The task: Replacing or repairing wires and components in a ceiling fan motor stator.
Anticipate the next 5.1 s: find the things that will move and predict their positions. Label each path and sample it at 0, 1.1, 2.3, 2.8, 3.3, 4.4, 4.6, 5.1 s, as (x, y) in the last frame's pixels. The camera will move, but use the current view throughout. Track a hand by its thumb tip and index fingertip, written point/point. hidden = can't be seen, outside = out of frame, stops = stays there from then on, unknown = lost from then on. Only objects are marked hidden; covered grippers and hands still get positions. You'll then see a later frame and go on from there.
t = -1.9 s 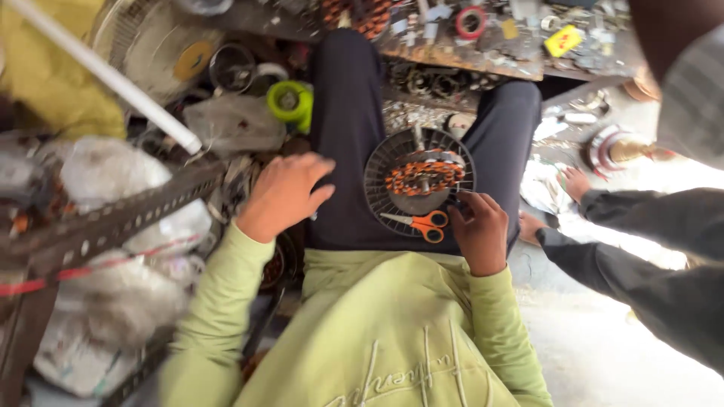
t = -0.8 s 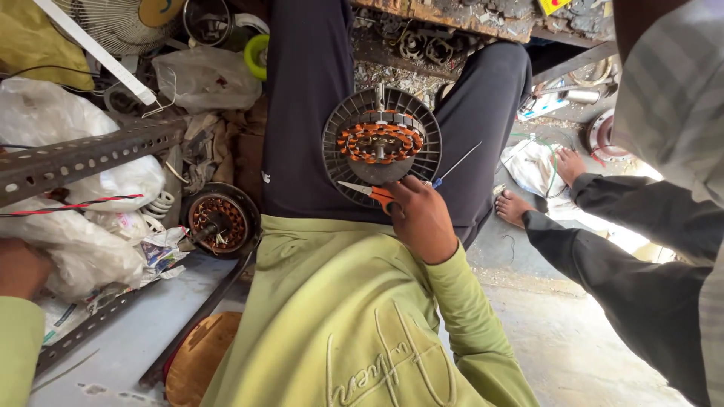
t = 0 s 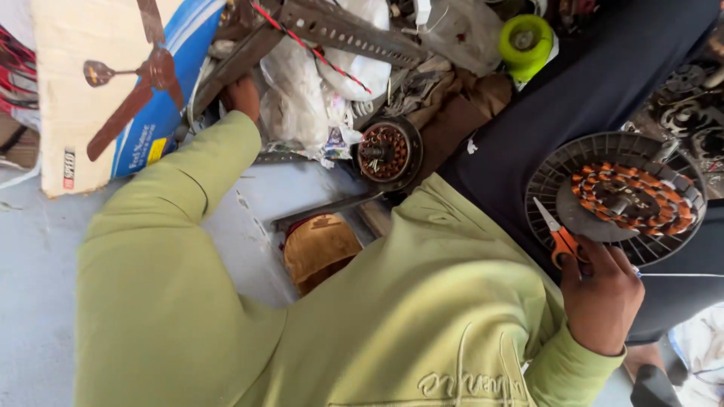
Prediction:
orange-handled scissors: (561, 239) (559, 237) (556, 237) (579, 265) (597, 280) (543, 240) (522, 245) (525, 245)
small white insulation piece: hidden hidden (271, 86) (532, 198) (557, 201) (548, 197) (554, 197) (556, 193)
left hand: (248, 69)/(245, 62) (266, 102)/(268, 102) (279, 93)/(274, 94) (528, 203)/(532, 197) (539, 213)/(557, 200) (553, 193)/(551, 195) (554, 198)/(551, 197) (553, 194)/(547, 200)
right hand: (568, 256)/(577, 240) (562, 256)/(581, 235) (557, 257)/(578, 238) (582, 288)/(594, 266) (561, 267)/(593, 257) (529, 234)/(562, 228) (493, 253)/(524, 232) (496, 257)/(523, 234)

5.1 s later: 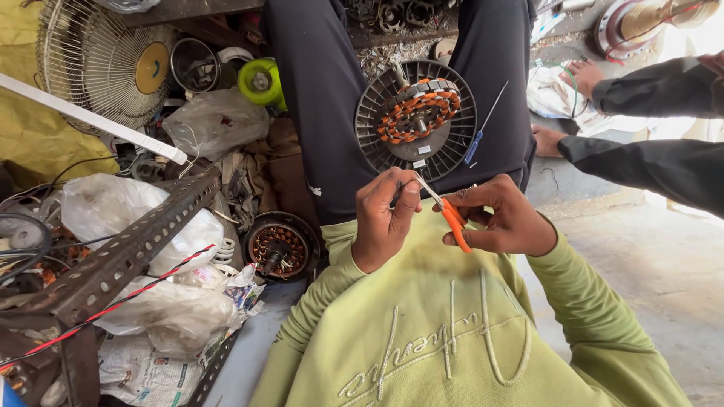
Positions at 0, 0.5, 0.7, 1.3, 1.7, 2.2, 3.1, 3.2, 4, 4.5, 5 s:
orange-handled scissors: (448, 211) (446, 205) (444, 185) (404, 164) (403, 173) (417, 170) stops
copper-wound fan stator with shaft: (419, 113) (419, 113) (419, 113) (419, 113) (419, 113) (419, 113) (388, 136) (387, 133) (390, 127) stops
small white insulation piece: (415, 177) (409, 176) (403, 184) (376, 184) (344, 183) (362, 170) (414, 133) (420, 131) stops
left hand: (416, 182)/(418, 185) (408, 181)/(415, 188) (403, 179)/(403, 181) (375, 178)/(371, 184) (342, 180)/(344, 187) (404, 194)/(403, 188) (403, 153)/(399, 145) (402, 152)/(400, 141) (402, 153)/(405, 137) stops
right hand: (449, 243)/(437, 209) (453, 226)/(441, 199) (455, 205)/(446, 182) (409, 174)/(411, 156) (406, 176)/(413, 169) (406, 216)/(404, 193) (419, 131)/(418, 128) (424, 130)/(425, 126) (426, 132)/(426, 126) (424, 129)/(421, 125) (424, 125)/(425, 123)

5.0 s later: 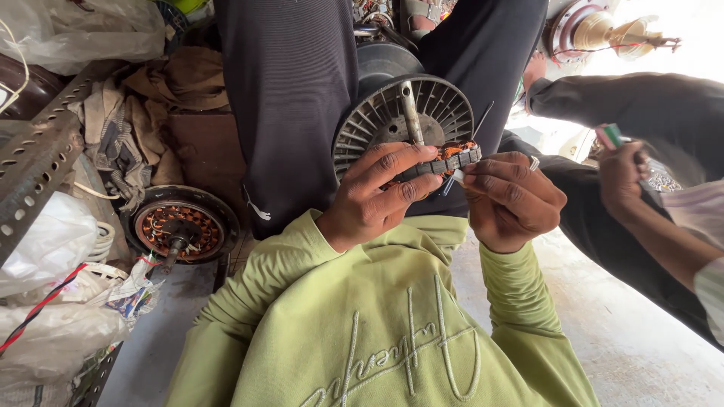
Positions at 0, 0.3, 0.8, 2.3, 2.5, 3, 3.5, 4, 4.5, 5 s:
copper-wound fan stator with shaft: (428, 162) (426, 164) (428, 165) (428, 162) (428, 163) (431, 163) (429, 164) (422, 165) (418, 183) (428, 177)
small white insulation piece: (458, 175) (456, 175) (457, 183) (451, 176) (450, 177) (451, 175) (448, 173) (442, 175) (442, 188) hidden
left hand: (418, 184)/(439, 177) (451, 184)/(451, 127) (449, 178)/(464, 122) (429, 184)/(441, 177) (430, 186)/(440, 178) (436, 187)/(446, 178) (440, 186)/(446, 177) (426, 177)/(431, 114) (429, 196)/(427, 140) (444, 196)/(429, 162)
right hand: (464, 170)/(471, 173) (465, 171)/(473, 174) (477, 184)/(481, 178) (461, 172)/(466, 174) (459, 172)/(465, 175) (457, 174)/(463, 172) (456, 175)/(458, 171) (453, 175)/(450, 175) (442, 191)/(461, 178) (449, 198)/(465, 198)

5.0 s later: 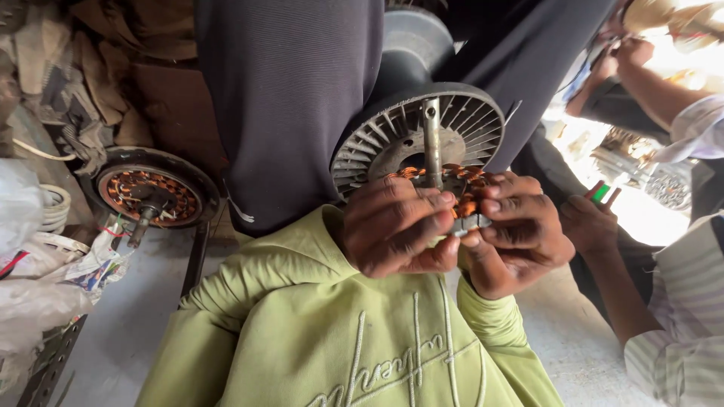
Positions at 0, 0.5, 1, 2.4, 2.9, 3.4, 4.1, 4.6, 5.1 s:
orange-handled scissors: (418, 197) (418, 197) (418, 197) (461, 241) (463, 252) (474, 263) (451, 299) (449, 286) (450, 285)
copper-wound fan stator with shaft: (439, 203) (441, 189) (459, 185) (477, 174) stops
small white insulation piece: hidden hidden hidden (452, 282) (445, 271) (450, 282) (460, 312) (458, 305) (462, 305)
left hand: (456, 236)/(448, 207) (462, 221)/(465, 191) (468, 212)/(489, 179) (436, 277)/(452, 286) (438, 280)/(442, 280) (450, 296)/(447, 288) (460, 317)/(455, 305) (461, 313)/(450, 301) (464, 311)/(451, 299)
right hand: (460, 234)/(478, 232) (468, 224)/(488, 228) (483, 217)/(491, 206) (439, 260)/(463, 244) (443, 265)/(472, 250) (448, 274)/(478, 260) (440, 336)/(447, 300) (445, 317)/(446, 285) (441, 320)/(443, 287)

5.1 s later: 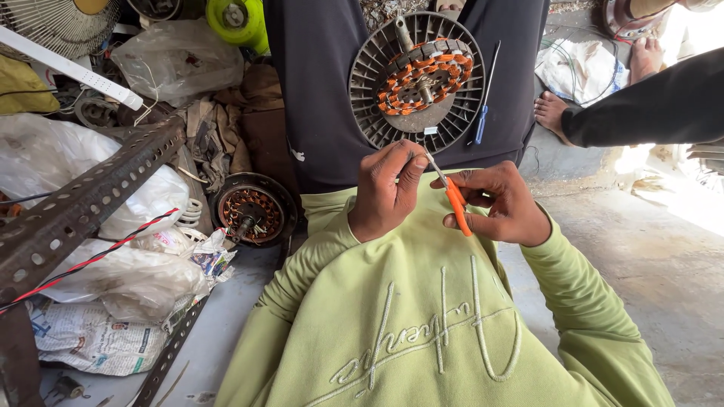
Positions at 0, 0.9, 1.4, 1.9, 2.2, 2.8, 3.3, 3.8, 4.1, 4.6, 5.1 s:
orange-handled scissors: (452, 193) (453, 198) (451, 198) (457, 189) (458, 184) (461, 182) (462, 181) (456, 193) (448, 196) (451, 194) (454, 193)
right hand: (450, 223)/(437, 185) (453, 230)/(435, 193) (451, 231)/(436, 190) (459, 223)/(439, 187) (459, 200)/(457, 168) (457, 206)/(453, 176) (459, 204)/(454, 179) (453, 221)/(444, 191) (444, 227)/(432, 193) (450, 222)/(438, 189) (451, 222)/(442, 193)

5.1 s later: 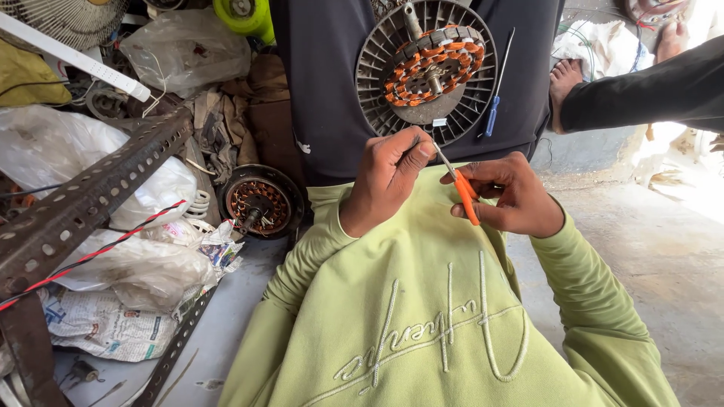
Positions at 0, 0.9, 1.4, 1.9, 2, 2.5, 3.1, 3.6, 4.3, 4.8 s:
orange-handled scissors: (459, 184) (458, 186) (464, 167) (426, 134) (422, 130) (418, 133) (418, 133) (418, 133) hidden hidden
copper-wound fan stator with shaft: (433, 68) (433, 68) (433, 68) (433, 68) (433, 68) (433, 68) (433, 68) (433, 68) (417, 100) (418, 95)
small white insulation piece: (433, 144) (433, 147) (427, 152) (427, 146) (427, 144) (426, 139) (434, 126) (422, 112) (401, 88) (392, 83)
left hand: (432, 140)/(426, 152) (430, 142)/(425, 157) (426, 143)/(422, 155) (412, 133)/(408, 131) (412, 128)/(407, 126) (422, 141)/(417, 141) (407, 117)/(403, 117) (402, 133)/(397, 129) (388, 109)/(382, 91) (394, 105)/(389, 84)
right hand: (456, 214)/(447, 184) (457, 211)/(453, 188) (461, 191)/(462, 172) (438, 149)/(439, 127) (432, 146)/(433, 125) (427, 145)/(435, 126) (435, 128)/(436, 122) (414, 149)/(449, 128) (410, 82)/(404, 85) (401, 82)/(391, 79)

